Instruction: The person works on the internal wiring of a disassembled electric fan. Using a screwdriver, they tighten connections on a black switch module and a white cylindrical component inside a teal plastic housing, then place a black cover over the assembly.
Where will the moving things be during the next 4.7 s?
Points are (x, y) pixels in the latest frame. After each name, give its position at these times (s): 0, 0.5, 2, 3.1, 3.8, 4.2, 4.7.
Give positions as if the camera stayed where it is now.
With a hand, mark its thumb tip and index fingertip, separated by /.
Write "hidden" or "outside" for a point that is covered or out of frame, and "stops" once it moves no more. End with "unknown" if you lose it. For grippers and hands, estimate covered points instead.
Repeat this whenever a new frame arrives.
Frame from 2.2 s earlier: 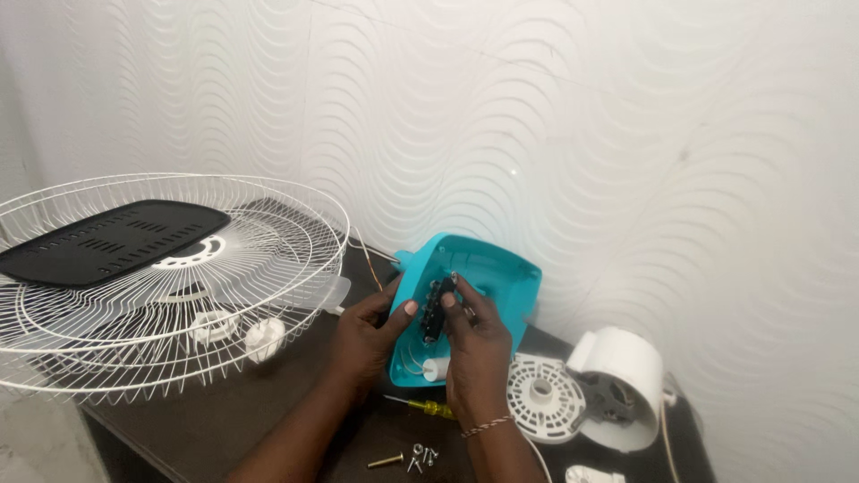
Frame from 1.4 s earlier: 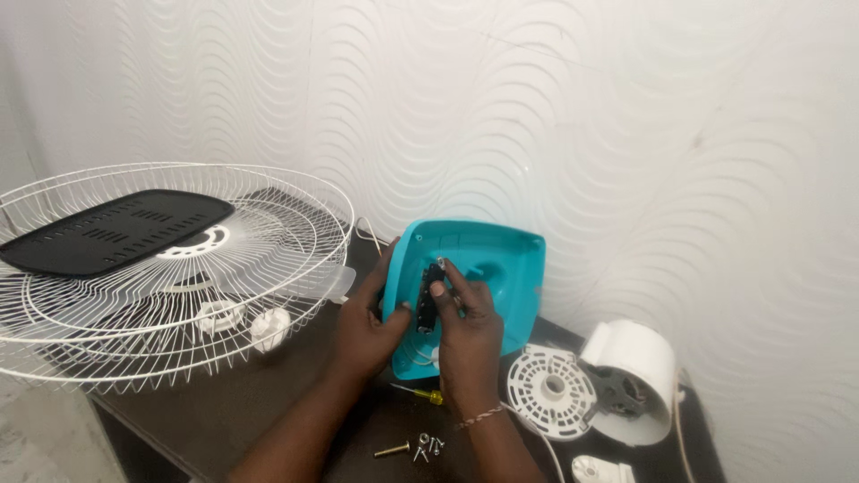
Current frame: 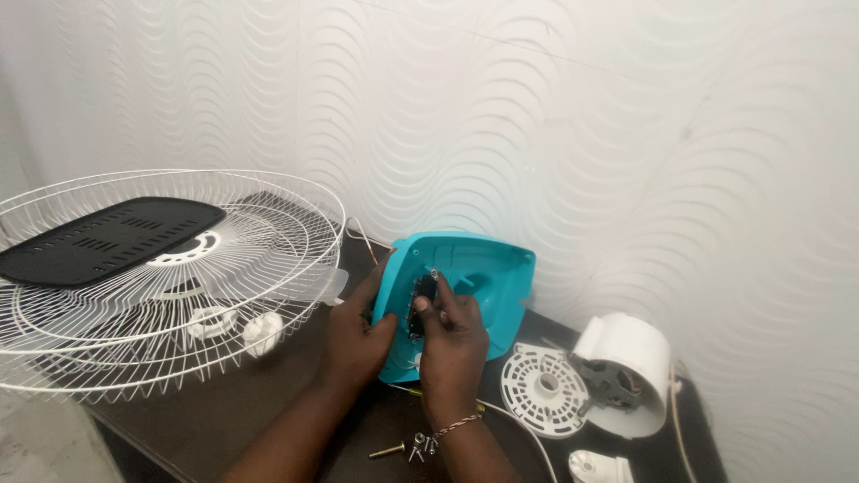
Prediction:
teal plastic fan housing: (454, 301) (450, 302) (429, 278) (452, 271) (447, 274) (430, 273) (430, 269)
black switch module: (421, 303) (417, 304) (390, 283) (426, 267) (420, 272) (401, 266) (403, 266)
white cylindrical capacitor: hidden (418, 362) (417, 345) (408, 342) (409, 341) (402, 337) (404, 334)
left hand: (390, 316)/(391, 251) (388, 322)/(387, 257) (364, 288)/(367, 275) (405, 299)/(394, 279) (398, 311)/(391, 275) (371, 282)/(364, 262) (369, 273)/(364, 268)
right hand: (417, 301)/(434, 273) (417, 301)/(433, 273) (393, 340)/(403, 287) (408, 318)/(424, 300) (399, 317)/(422, 300) (434, 317)/(424, 285) (408, 355)/(406, 323)

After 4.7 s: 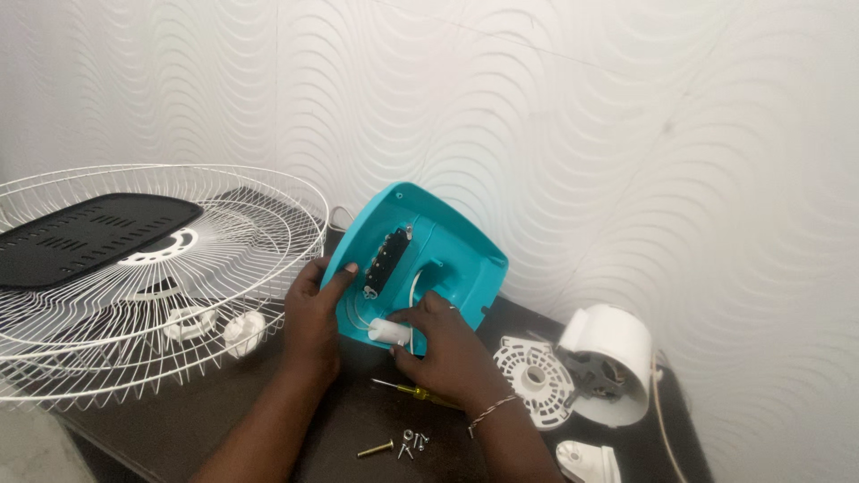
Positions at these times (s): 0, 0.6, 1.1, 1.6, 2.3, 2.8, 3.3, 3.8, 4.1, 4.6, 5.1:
teal plastic fan housing: (415, 266) (421, 274) (411, 285) (399, 284) (397, 284) stops
black switch module: (387, 262) (387, 272) (376, 290) (369, 289) (359, 287) (359, 287) (359, 287) (359, 287) hidden hidden hidden
white cylindrical capacitor: (389, 331) (480, 282) (439, 300) (416, 303) (448, 310) (466, 311) (444, 290) (420, 296) (420, 293) (407, 296) (405, 291)
left hand: (352, 271)/(347, 266) (353, 287)/(336, 246) (357, 307)/(358, 259) (396, 306)/(393, 280) (376, 302)/(374, 280) (417, 321)/(421, 287) (376, 290)/(372, 269) (383, 303)/(386, 278) (404, 316)/(396, 278) (398, 313)/(389, 288) (386, 310)/(389, 280)
right hand: (394, 353)/(391, 320) (484, 281)/(484, 291) (439, 290)/(444, 307) (418, 295)/(411, 308) (454, 296)/(437, 312) (458, 286)/(461, 318) (458, 266)/(426, 289) (433, 279)/(416, 299) (421, 283)/(419, 287) (417, 287)/(405, 283) (462, 284)/(454, 279)

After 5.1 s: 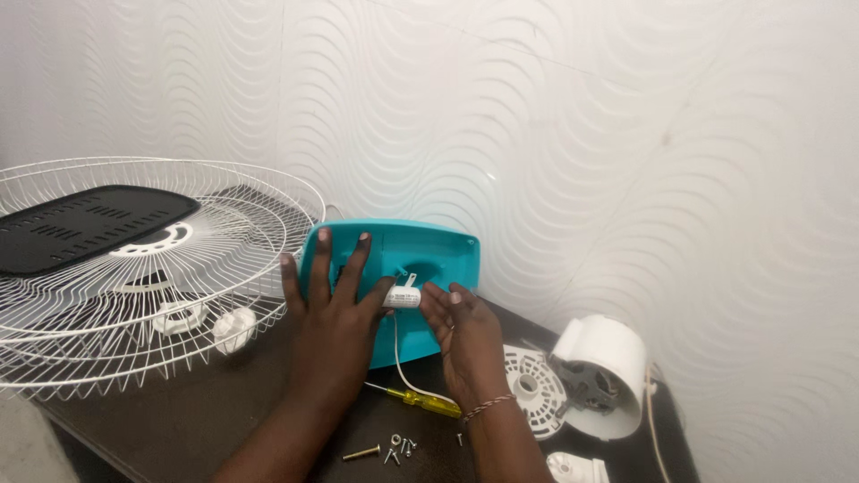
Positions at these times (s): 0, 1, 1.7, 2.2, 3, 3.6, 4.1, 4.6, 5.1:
left hand: (383, 315)/(387, 285) (387, 308)/(381, 281) (388, 318)/(391, 286) (388, 314)/(397, 283) (390, 312)/(391, 284) (393, 299)/(391, 275) (394, 285)/(387, 260) (388, 295)/(390, 256) (393, 294)/(397, 265)
right hand: (459, 292)/(451, 286) (428, 292)/(424, 284) (421, 287)/(426, 276) (429, 287)/(425, 279) (425, 284)/(421, 282) (433, 285)/(434, 274) (434, 289)/(432, 281) (437, 286)/(441, 273) (429, 293)/(442, 280)

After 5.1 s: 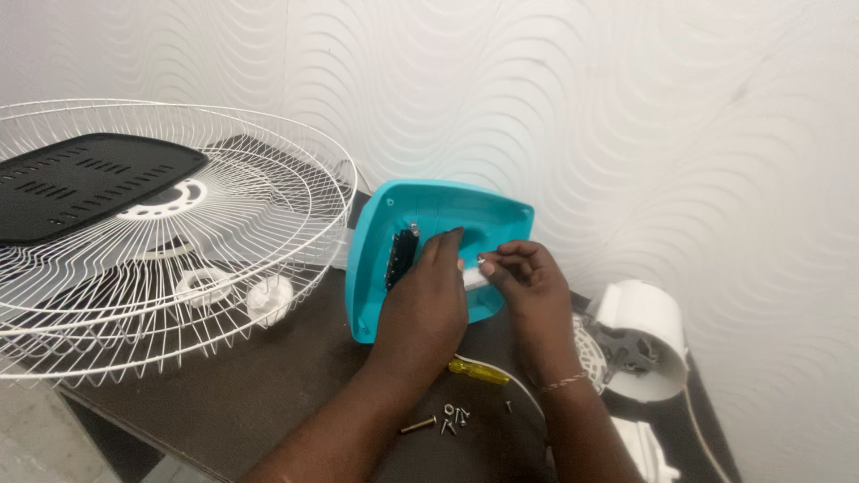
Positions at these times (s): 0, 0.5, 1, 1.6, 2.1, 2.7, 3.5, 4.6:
white cylindrical capacitor: (474, 276) (463, 265) (467, 265) (459, 261) (464, 263) (464, 259) (458, 256) (456, 256)
small metal screw: (481, 260) (459, 245) (466, 244) (466, 242) (473, 247) (475, 250) (467, 245) (462, 239)
left hand: (456, 268)/(454, 236) (450, 266)/(452, 228) (455, 270)/(456, 237) (467, 266)/(452, 228) (476, 270)/(455, 252) (477, 264)/(453, 255) (463, 260)/(452, 242) (459, 261)/(455, 244)
right hand: (488, 266)/(499, 251) (462, 249)/(469, 232) (470, 248)/(479, 233) (468, 250)/(476, 237) (478, 257)/(496, 240) (477, 259)/(507, 237) (473, 254)/(494, 230) (465, 248)/(478, 226)

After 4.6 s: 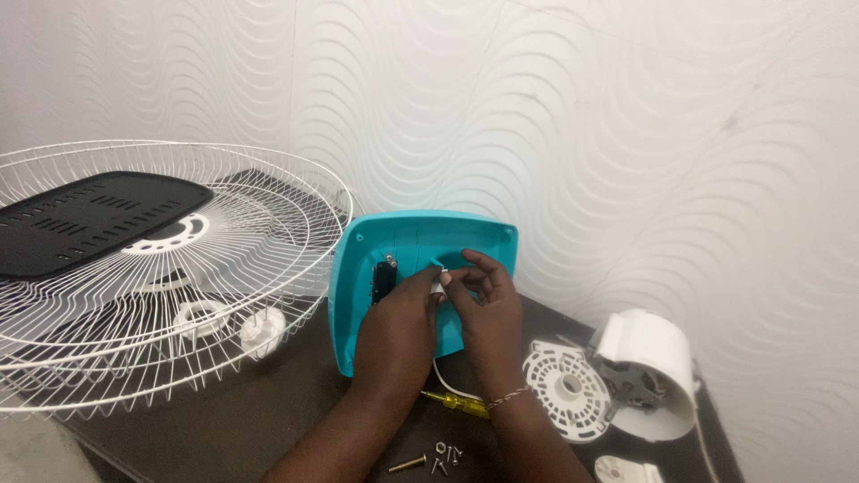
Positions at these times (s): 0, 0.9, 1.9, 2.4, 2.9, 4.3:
white cylindrical capacitor: (438, 287) (438, 285) (428, 283) (429, 283) (427, 277) (420, 280)
yellow screwdriver: (455, 401) (455, 401) (455, 401) (455, 401) (455, 401) (469, 309)
small metal screw: (444, 270) (446, 263) (437, 265) (427, 262) stops
left hand: (438, 293)/(436, 275) (452, 292)/(444, 250) (434, 283)/(430, 249) (427, 287)/(426, 253) (434, 287)/(424, 251) (429, 286)/(419, 250)
right hand: (447, 279)/(463, 255) (453, 265)/(458, 250) (442, 265)/(444, 267) (446, 264)/(446, 273) (482, 318)/(485, 308) (473, 326)/(491, 309)

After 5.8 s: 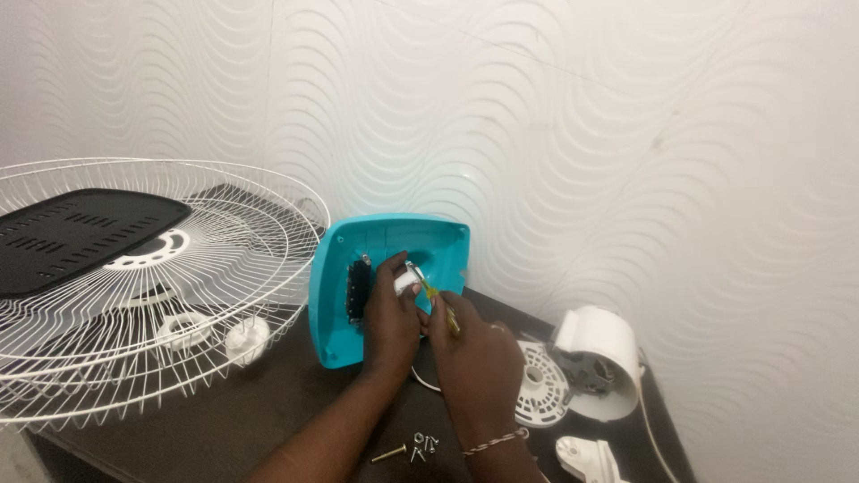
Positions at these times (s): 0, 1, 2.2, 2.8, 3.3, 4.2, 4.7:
yellow screwdriver: (435, 298) (437, 286) (440, 289) (445, 288) (446, 289) (454, 295) (454, 294)
left hand: (416, 286)/(407, 257) (413, 281)/(402, 252) (416, 292)/(400, 253) (413, 295)/(399, 253) (425, 289)/(402, 244) (415, 266)/(398, 227) (408, 263)/(395, 229)
right hand: (436, 306)/(444, 300) (433, 299)/(450, 290) (442, 295)/(452, 294) (455, 284)/(461, 281) (448, 291)/(463, 299) (456, 301)/(460, 278) (453, 304)/(461, 291)

